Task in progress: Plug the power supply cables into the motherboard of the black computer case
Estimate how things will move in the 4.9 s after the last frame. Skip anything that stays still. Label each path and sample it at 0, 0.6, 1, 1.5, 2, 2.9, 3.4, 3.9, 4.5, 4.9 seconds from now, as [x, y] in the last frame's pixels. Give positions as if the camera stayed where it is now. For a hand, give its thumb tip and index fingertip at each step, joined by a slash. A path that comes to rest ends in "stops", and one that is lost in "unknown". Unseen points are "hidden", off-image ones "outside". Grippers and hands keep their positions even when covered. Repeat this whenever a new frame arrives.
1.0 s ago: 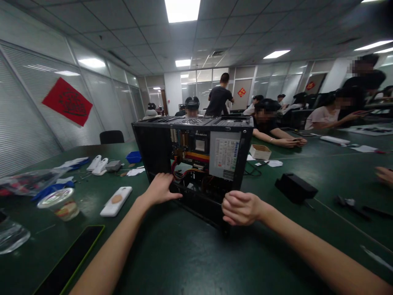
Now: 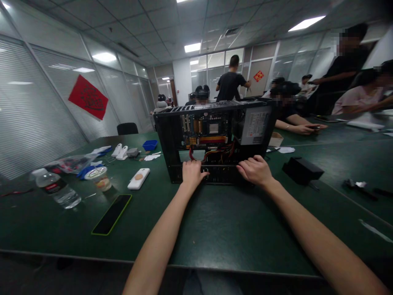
black computer case: [214, 143] [211, 145] [206, 142] stops
multicolored power cable bundle with black connector: [209, 156] [209, 156] [209, 156] [198, 151] [218, 116] [211, 125] [200, 129] [197, 130] [192, 131] [202, 121]
left hand: [208, 173]/[199, 166] [205, 174]/[199, 171] [203, 172]/[199, 173] [201, 172]/[199, 175] [207, 127]/[197, 126] [213, 149]/[211, 125] [204, 153]/[208, 136] [203, 155]/[206, 138] [201, 156]/[203, 140] [203, 160]/[213, 135]
right hand: [237, 165]/[242, 167] [238, 166]/[244, 172] [203, 167]/[203, 166] [190, 155]/[196, 164] [209, 127]/[208, 140] [209, 130]/[216, 147] [204, 151]/[203, 152] [202, 150]/[200, 153] [202, 154]/[200, 155] [204, 160]/[205, 160]

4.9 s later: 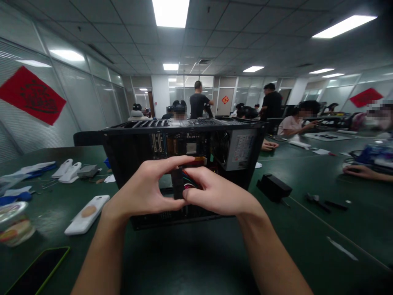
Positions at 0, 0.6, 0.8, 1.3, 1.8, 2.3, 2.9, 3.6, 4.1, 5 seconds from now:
multicolored power cable bundle with black connector: [183, 183] [185, 185] [185, 185] [186, 182] [185, 183] [184, 181] [185, 178] [184, 169] [184, 167] [189, 168]
left hand: [182, 196]/[194, 161] [182, 196]/[200, 160] [182, 195]/[200, 159] [183, 193]/[197, 160] [184, 193]/[195, 160] [182, 190]/[193, 160] [181, 189]/[192, 159] [183, 179]/[184, 158] [186, 178]/[184, 156] [183, 167]/[179, 155]
right hand: [183, 198]/[184, 197] [185, 196]/[184, 195] [186, 196]/[185, 195] [185, 196]/[186, 194] [184, 194]/[183, 192] [182, 190]/[180, 189] [184, 185]/[175, 180] [180, 176]/[172, 167] [180, 174]/[174, 170] [181, 164]/[182, 158]

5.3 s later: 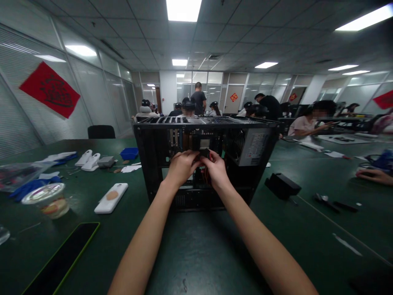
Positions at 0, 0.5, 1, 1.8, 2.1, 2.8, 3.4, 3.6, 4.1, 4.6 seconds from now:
multicolored power cable bundle with black connector: [204, 164] [206, 172] [206, 175] stops
left hand: [199, 162]/[200, 154] [202, 168]/[206, 161] [199, 172]/[199, 171] [197, 169]/[199, 164] [197, 168]/[197, 166] [198, 168]/[196, 168] [197, 168]/[195, 168] [200, 170]/[197, 171] stops
right hand: [199, 156]/[202, 151] [212, 167]/[202, 158] [213, 172]/[207, 167] [212, 170]/[208, 168] [210, 169]/[207, 168] [210, 172]/[207, 170] [211, 174]/[209, 173] [212, 174]/[209, 172] [207, 168]/[205, 169] [208, 168]/[207, 167]

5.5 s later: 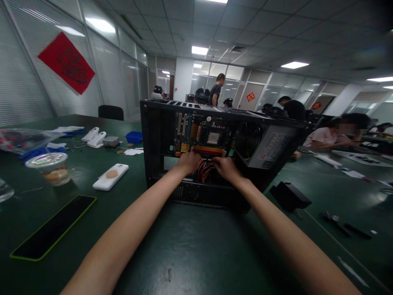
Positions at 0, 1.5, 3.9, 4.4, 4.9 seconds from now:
black computer case: [212, 157] [215, 168] [205, 170] [202, 157] [199, 154]
multicolored power cable bundle with black connector: [206, 169] [201, 163] stops
left hand: [203, 160]/[198, 162] [183, 155]/[181, 163] unknown
right hand: [214, 163]/[209, 162] [196, 211]/[201, 196] [163, 240]/[178, 234] [222, 203]/[222, 199] [209, 203]/[212, 191]

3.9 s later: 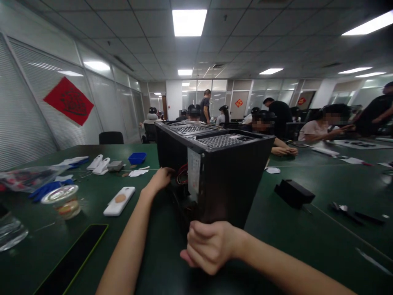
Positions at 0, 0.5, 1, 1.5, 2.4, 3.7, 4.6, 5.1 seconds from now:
black computer case: [208, 180] [204, 168] [200, 165] [201, 159] [203, 158] [207, 161] [206, 158] [206, 158]
multicolored power cable bundle with black connector: [182, 175] [182, 175] [182, 175] [182, 175] [182, 175] [182, 175] [199, 176] [214, 167]
right hand: [180, 254]/[194, 246] [230, 210]/[230, 207] [218, 211]/[219, 199] [226, 186]/[226, 183] [231, 186]/[235, 191] [234, 188]/[233, 190] [191, 178]/[193, 183] [206, 166]/[210, 174]

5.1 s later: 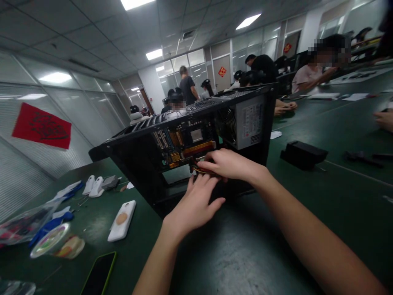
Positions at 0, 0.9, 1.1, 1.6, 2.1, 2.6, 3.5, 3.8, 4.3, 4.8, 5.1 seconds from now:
multicolored power cable bundle with black connector: [203, 169] [251, 166] [249, 168] [227, 173] [227, 172] [220, 175] [208, 167] stops
left hand: [224, 199]/[225, 178] [248, 196]/[252, 186] [247, 194]/[251, 185] [211, 185]/[218, 184] [206, 181]/[207, 177] [204, 170]/[201, 162] [202, 163]/[202, 157] [197, 162]/[197, 157] [196, 165]/[198, 161] stops
right hand: [198, 162]/[206, 168] [217, 166]/[207, 164] [218, 168]/[205, 163] [199, 164]/[192, 161] [204, 168]/[196, 161] [203, 151]/[194, 153] [212, 160]/[208, 160] [214, 160]/[210, 160] [214, 163]/[210, 162] stops

